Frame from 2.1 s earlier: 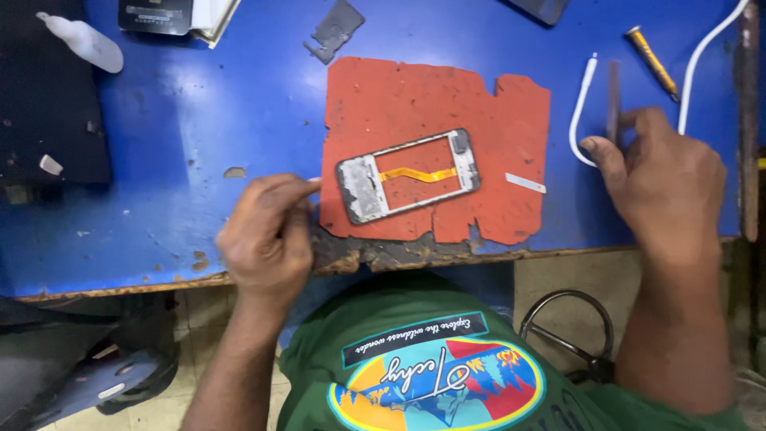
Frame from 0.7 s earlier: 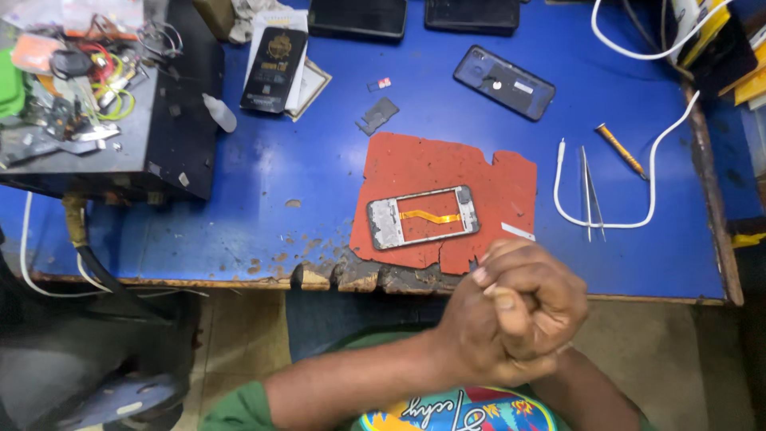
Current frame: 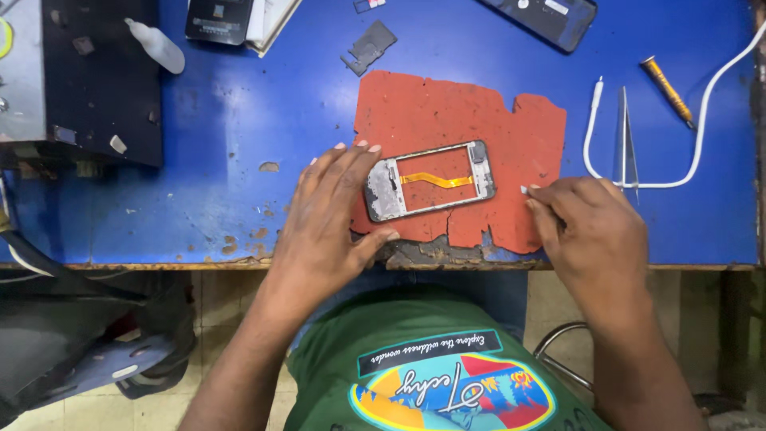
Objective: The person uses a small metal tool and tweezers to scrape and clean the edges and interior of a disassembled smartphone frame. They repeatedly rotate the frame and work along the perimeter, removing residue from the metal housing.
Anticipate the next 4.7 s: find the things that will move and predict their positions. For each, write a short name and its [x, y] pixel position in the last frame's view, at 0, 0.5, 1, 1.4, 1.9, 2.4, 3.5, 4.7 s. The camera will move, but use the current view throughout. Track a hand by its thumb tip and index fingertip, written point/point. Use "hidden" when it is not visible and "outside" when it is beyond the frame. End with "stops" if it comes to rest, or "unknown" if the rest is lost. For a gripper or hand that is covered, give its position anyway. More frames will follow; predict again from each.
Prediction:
smartphone frame with orange flex cable: [429, 181] [388, 181] [410, 148] [410, 160] [392, 163] [380, 161] [393, 154] [394, 167]
small metal scraping blade: [525, 190] [528, 179] [539, 191] [548, 201] [560, 215] [539, 220] [439, 191] [437, 195]
left hand: [388, 234]/[371, 150] [388, 224]/[337, 138] [418, 197]/[413, 112] [427, 197]/[402, 102] [400, 217]/[376, 113] [395, 219]/[348, 120] [402, 184]/[355, 96] [404, 226]/[359, 128]
right hand: [533, 202]/[536, 193] [534, 192]/[540, 181] [542, 207]/[548, 192] [546, 208]/[554, 188] [590, 185]/[595, 175] [551, 222]/[550, 205] [441, 191]/[444, 189] [442, 198]/[442, 191]

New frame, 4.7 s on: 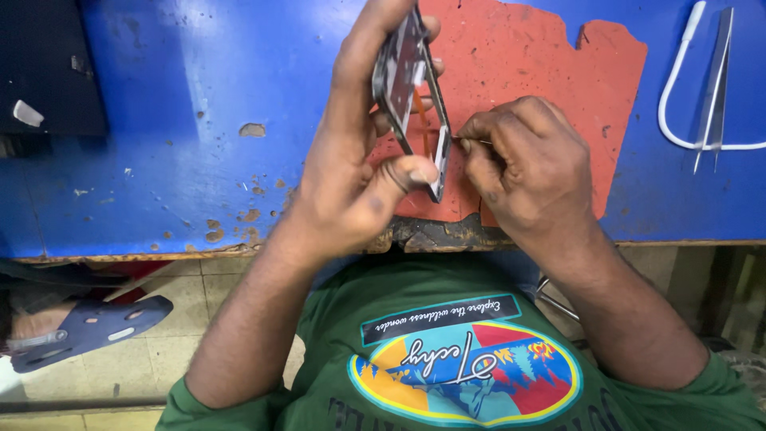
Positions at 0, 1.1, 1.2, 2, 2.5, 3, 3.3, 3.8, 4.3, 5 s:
smartphone frame with orange flex cable: [414, 102] [405, 117] [406, 117] [405, 122] [408, 128] [413, 143] [414, 154] [416, 160] [418, 170] [416, 174]
left hand: [434, 183]/[374, 39] [437, 201]/[367, 76] [438, 203]/[364, 77] [439, 203]/[367, 81] [440, 215]/[378, 96] [443, 220]/[389, 118] [445, 229]/[396, 128] [446, 228]/[396, 133] [451, 231]/[403, 152] [445, 232]/[403, 152]

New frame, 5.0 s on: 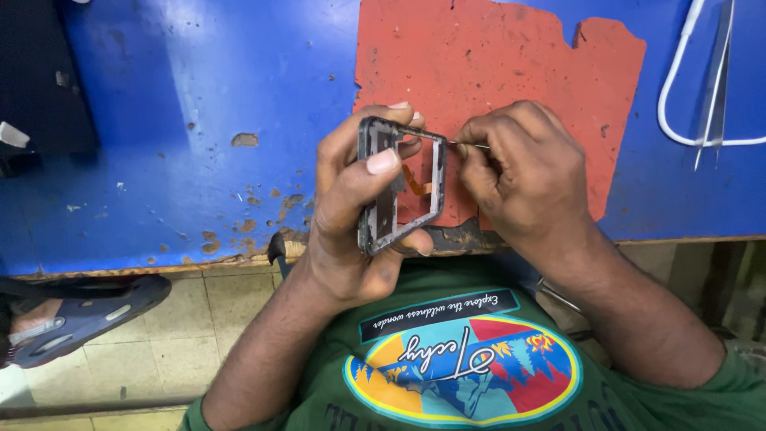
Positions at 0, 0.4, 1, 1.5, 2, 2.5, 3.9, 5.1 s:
smartphone frame with orange flex cable: [403, 183] [403, 182] [401, 186] [403, 185] [414, 184] [404, 185] [341, 139] [385, 158]
small metal scraping blade: [467, 144] [466, 144] [460, 168] [459, 202] [506, 143] [464, 143] [511, 148] [553, 184]
left hand: [436, 240]/[388, 163] [431, 247]/[384, 166] [427, 248]/[384, 170] [433, 246]/[387, 175] [446, 230]/[404, 217] [436, 227]/[398, 228] [301, 186]/[231, 50] [262, 74]/[380, 3]
right hand: [467, 147]/[470, 138] [468, 149]/[470, 136] [466, 171]/[467, 163] [462, 207]/[462, 198] [519, 152]/[514, 134] [478, 148]/[475, 135] [517, 158]/[520, 142] [649, 143]/[645, 138]

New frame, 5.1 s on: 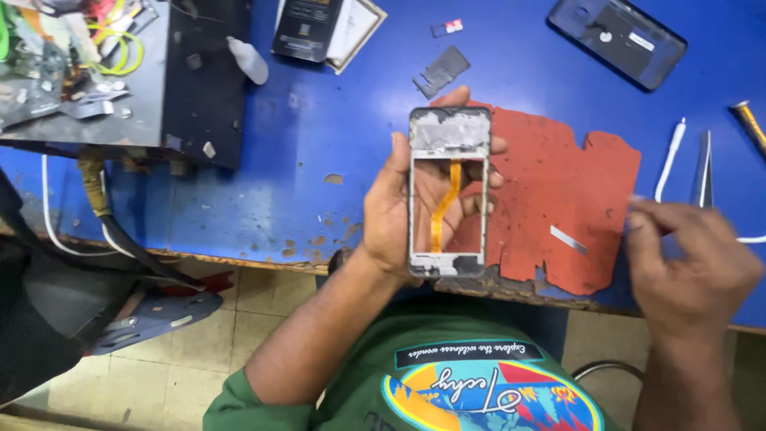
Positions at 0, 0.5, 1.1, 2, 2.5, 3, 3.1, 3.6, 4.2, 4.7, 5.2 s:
smartphone frame with orange flex cable: [449, 194] [459, 193] [462, 203] [465, 215] [506, 202] [492, 214] [492, 217] stops
small metal scraping blade: [569, 239] [556, 230] [570, 206] [572, 210] [581, 183] [570, 202] [558, 202] [514, 205] [504, 205] [496, 203] [497, 208]
left hand: [388, 134]/[458, 105] [388, 125]/[472, 95] [403, 143]/[477, 119] [413, 163]/[468, 133] [479, 241]/[459, 153] [451, 259]/[442, 178] [449, 262]/[445, 181] stops
right hand: [641, 215]/[637, 210] [567, 246]/[579, 235] [573, 216]/[586, 210] [583, 212]/[586, 208] [583, 193]/[594, 179] [580, 212]/[582, 203] [569, 211]/[568, 202] [536, 210]/[530, 202] [527, 208]/[520, 200] [519, 208]/[513, 198] [520, 212]/[514, 203]

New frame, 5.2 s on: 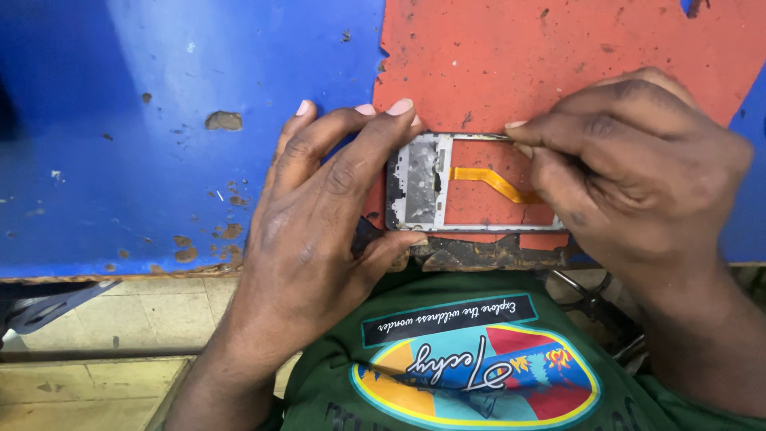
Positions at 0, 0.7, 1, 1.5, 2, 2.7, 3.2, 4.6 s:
smartphone frame with orange flex cable: [491, 182] [485, 183] [484, 182] [484, 184] [485, 184] [484, 171] [467, 110] [476, 92]
small metal scraping blade: [503, 138] [505, 138] [503, 139] [489, 142] [480, 139] [612, 125] [578, 73] hidden
left hand: [415, 246]/[404, 116] [415, 249]/[401, 113] [413, 251]/[403, 116] [415, 248]/[408, 116] [417, 248]/[405, 116] [427, 246]/[386, 139] outside [493, 24]/outside
right hand: [543, 142]/[535, 131] [546, 144]/[538, 134] [539, 146]/[536, 133] [502, 148]/[514, 135] [499, 144]/[507, 132] [630, 144]/[644, 141] [614, 81]/[610, 73] [511, 73]/[521, 59]

